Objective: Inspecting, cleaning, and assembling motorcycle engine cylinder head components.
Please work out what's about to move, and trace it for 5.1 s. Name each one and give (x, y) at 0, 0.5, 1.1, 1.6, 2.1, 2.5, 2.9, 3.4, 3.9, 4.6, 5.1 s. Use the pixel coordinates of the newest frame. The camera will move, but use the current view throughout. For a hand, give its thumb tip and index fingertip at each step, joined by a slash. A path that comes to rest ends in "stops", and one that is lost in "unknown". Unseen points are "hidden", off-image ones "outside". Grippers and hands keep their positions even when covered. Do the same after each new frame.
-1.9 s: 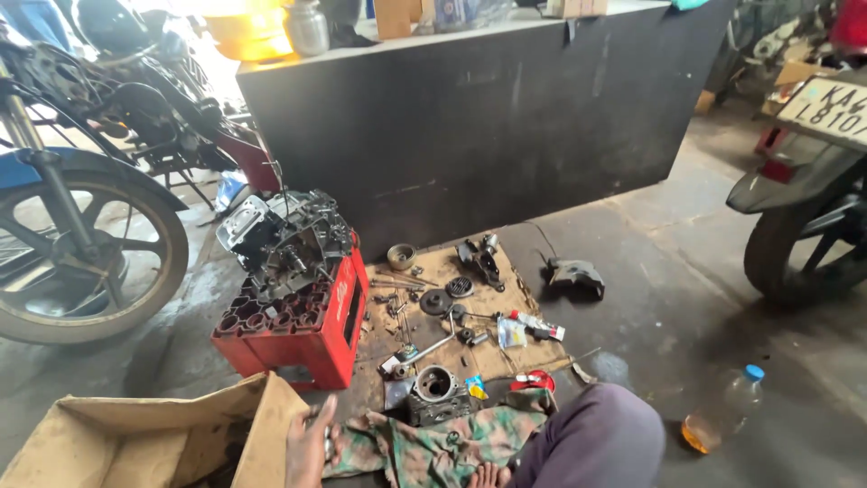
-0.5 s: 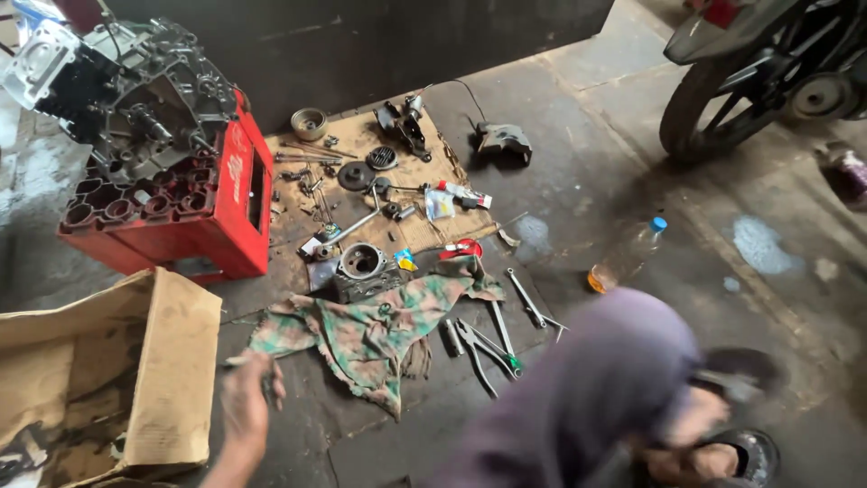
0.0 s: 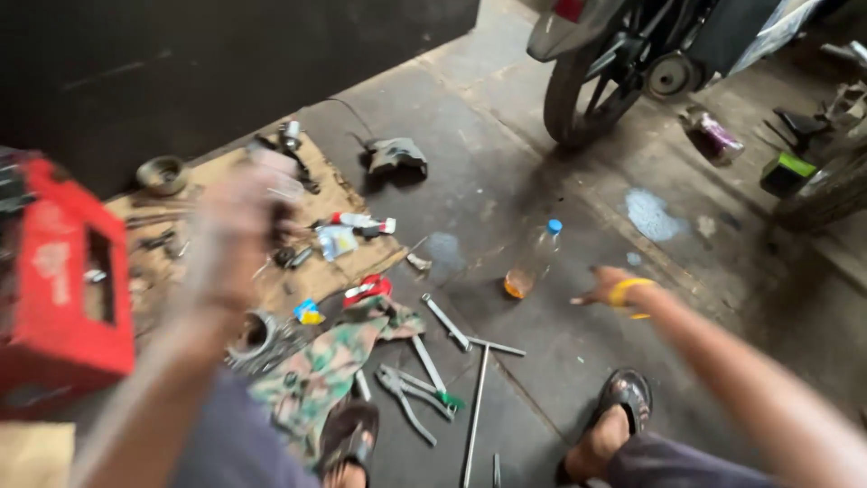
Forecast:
metal camshaft with bearings: (279, 203) (468, 221) (496, 223) (504, 223) (503, 214) (504, 217) (505, 218) (499, 228) (507, 227) (515, 227) (509, 231)
clear plastic bottle with blue cap: (532, 262) (543, 220) (600, 150) (582, 151) (589, 162) (594, 165) (589, 166) (595, 179) (596, 192) (614, 204) (614, 214)
left hand: (267, 176)/(292, 185) (464, 196)/(478, 223) (496, 203)/(507, 227) (500, 203)/(516, 221) (517, 212)/(512, 219) (522, 225)/(510, 209) (524, 223)/(511, 208) (492, 199)/(507, 216) (513, 215)/(516, 218) (527, 241)/(529, 219) (513, 207)/(516, 223)
right hand: (574, 304)/(595, 268) (552, 236)/(565, 208) (589, 178)/(560, 166) (579, 175)/(550, 166) (586, 191)/(556, 171) (580, 196)/(558, 171) (576, 198)/(552, 173) (574, 198)/(552, 186) (575, 207)/(559, 189) (590, 211)/(575, 198) (584, 218)/(570, 208)

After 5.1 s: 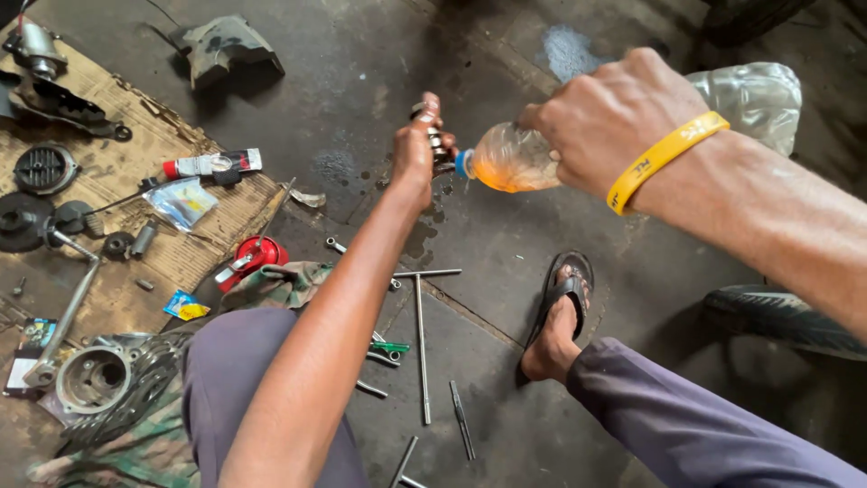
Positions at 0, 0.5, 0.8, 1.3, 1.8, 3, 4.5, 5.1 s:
metal camshaft with bearings: (433, 138) (435, 141) (448, 130) (460, 139) (448, 153) hidden hidden outside
clear plastic bottle with blue cap: (630, 133) (621, 133) (637, 139) (661, 148) (563, 229) (535, 321) stops
green and pink patterned rag: (135, 454) (135, 454) (135, 454) (135, 454) (135, 454) (135, 454) (185, 417) outside
left hand: (432, 101)/(440, 123) (401, 109)/(436, 123) (466, 133)/(459, 123) (483, 150)/(475, 138) (455, 130)/(443, 121) outside unknown
right hand: (570, 136)/(540, 115) (563, 138)/(560, 123) (575, 143)/(561, 115) (600, 155)/(567, 118) (561, 214)/(580, 189) (504, 244)/(494, 232) (247, 348)/(250, 337) outside

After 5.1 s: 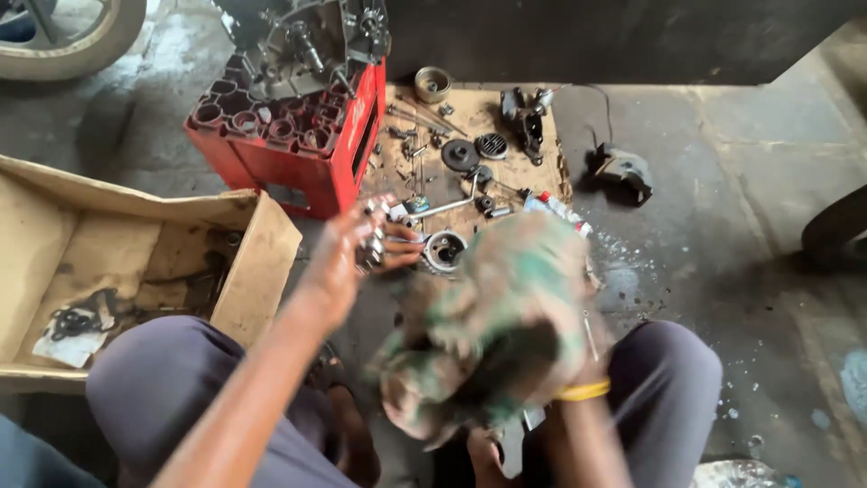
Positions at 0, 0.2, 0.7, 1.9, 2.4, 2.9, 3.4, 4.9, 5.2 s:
metal camshaft with bearings: (373, 240) (408, 267) (499, 334) (561, 337) (551, 296) hidden hidden (463, 297) (455, 182)
green and pink patterned rag: (488, 325) (380, 332) (442, 414) (514, 451) (512, 437) (549, 438) (492, 403) (583, 408) (565, 384)
left hand: (382, 218)/(399, 205) (463, 323)/(435, 266) (436, 383)/(425, 365) (494, 443)/(501, 397) (495, 452)/(507, 384) (499, 399)/(497, 355) (461, 348)/(452, 322) (487, 308)/(472, 296) (471, 195)/(453, 177)
right hand: (503, 302)/(490, 270) (460, 327)/(459, 301) (537, 326)/(495, 315) (596, 309)/(554, 301) (555, 288)/(549, 292) (543, 344)/(526, 336) (510, 391)/(507, 359) (563, 345)/(567, 323) (563, 319)/(570, 316)

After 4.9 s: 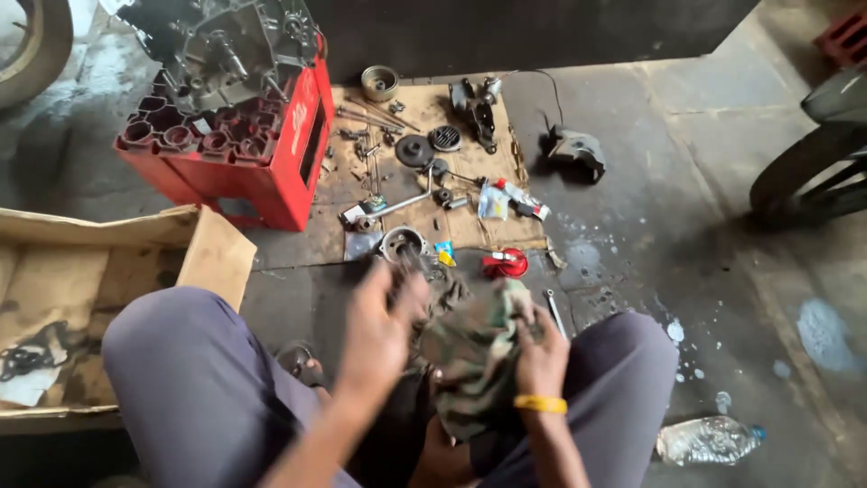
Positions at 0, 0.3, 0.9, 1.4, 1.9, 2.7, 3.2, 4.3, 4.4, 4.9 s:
metal camshaft with bearings: (404, 271) (399, 161) (406, 187) (407, 199) (408, 208) (405, 202) (408, 199) stops
green and pink patterned rag: (477, 355) (509, 346) (462, 278) stops
red oil can with long spout: (505, 263) (505, 263) (514, 261) (405, 273) (393, 290) (385, 280) (374, 273) (371, 272) (375, 275) (383, 271)
left hand: (426, 279)/(416, 271) (414, 172)/(397, 156) (418, 199)/(411, 173) (419, 213)/(415, 189) (403, 218)/(413, 193) (414, 215)/(416, 194) (417, 213)/(415, 188) (411, 207)/(415, 182) stops
right hand: (520, 317)/(522, 295) (530, 295)/(537, 292) (534, 263)/(525, 264) (502, 334)/(468, 346) (491, 340)/(461, 352) (485, 340)/(458, 349) (481, 339)/(455, 353) (477, 341)/(449, 350) (479, 344)/(451, 353) (488, 338)/(460, 349)

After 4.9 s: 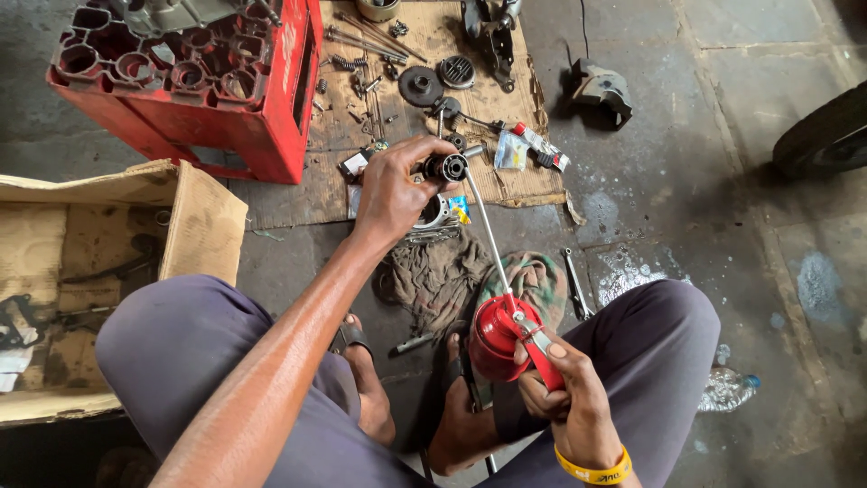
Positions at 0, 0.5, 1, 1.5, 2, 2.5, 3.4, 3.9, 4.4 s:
metal camshaft with bearings: (446, 168) (444, 165) (447, 169) (451, 173) (449, 168) (452, 173) (436, 166) (453, 150) (476, 146)
red oil can with long spout: (504, 338) (500, 342) (513, 331) (514, 329) (517, 332) (517, 331) (503, 345) (516, 342) (520, 346)
left hand: (445, 184)/(452, 152) (446, 181)/(452, 147) (455, 186)/(459, 154) (457, 187)/(466, 158) (459, 184)/(463, 153) (441, 181)/(465, 155) (426, 142)/(434, 144) (456, 141)/(450, 120) (486, 157)/(485, 113)
right hand: (557, 349)/(521, 360) (554, 354)/(519, 364) (566, 345)/(532, 353) (566, 340)/(532, 351) (573, 343)/(536, 352) (573, 344)/(537, 351) (546, 364)/(513, 357) (564, 365)/(530, 358) (572, 362)/(530, 344)

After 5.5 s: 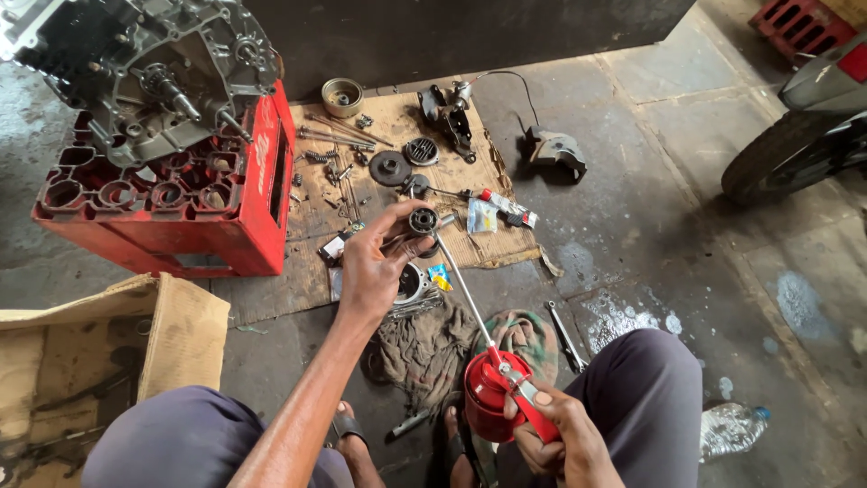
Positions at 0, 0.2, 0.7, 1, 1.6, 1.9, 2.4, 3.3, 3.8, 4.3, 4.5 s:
metal camshaft with bearings: (423, 229) (418, 227) (416, 227) (409, 221) (406, 226) (403, 226) (390, 226) (383, 253) (378, 242) (385, 253) (393, 264)
red oil can with long spout: (499, 393) (496, 399) (483, 403) (495, 404) (485, 406) (486, 405) (514, 361) (493, 266) stops
finned metal cylinder head: (412, 291) (412, 291) (412, 291) (412, 291) (412, 291) (412, 291) (412, 291) (412, 291) (412, 308) (412, 329) (412, 329)
left hand: (426, 239)/(427, 204) (430, 237)/(421, 203) (426, 239)/(411, 204) (417, 231)/(408, 193) (418, 234)/(402, 200) (419, 233)/(399, 203) (398, 222)/(383, 202) (379, 240)/(375, 237) (377, 230)/(374, 226) (389, 240)/(383, 238) (398, 250)/(390, 250)
right hand: (546, 402)/(514, 410) (545, 411)/(511, 416) (530, 408)/(500, 421) (549, 409)/(513, 421) (538, 406)/(504, 423) (537, 408)/(502, 418) (557, 339)/(532, 360) (461, 283)/(469, 285) (426, 310)/(449, 314) (437, 323)/(448, 301) (449, 298)/(446, 283)

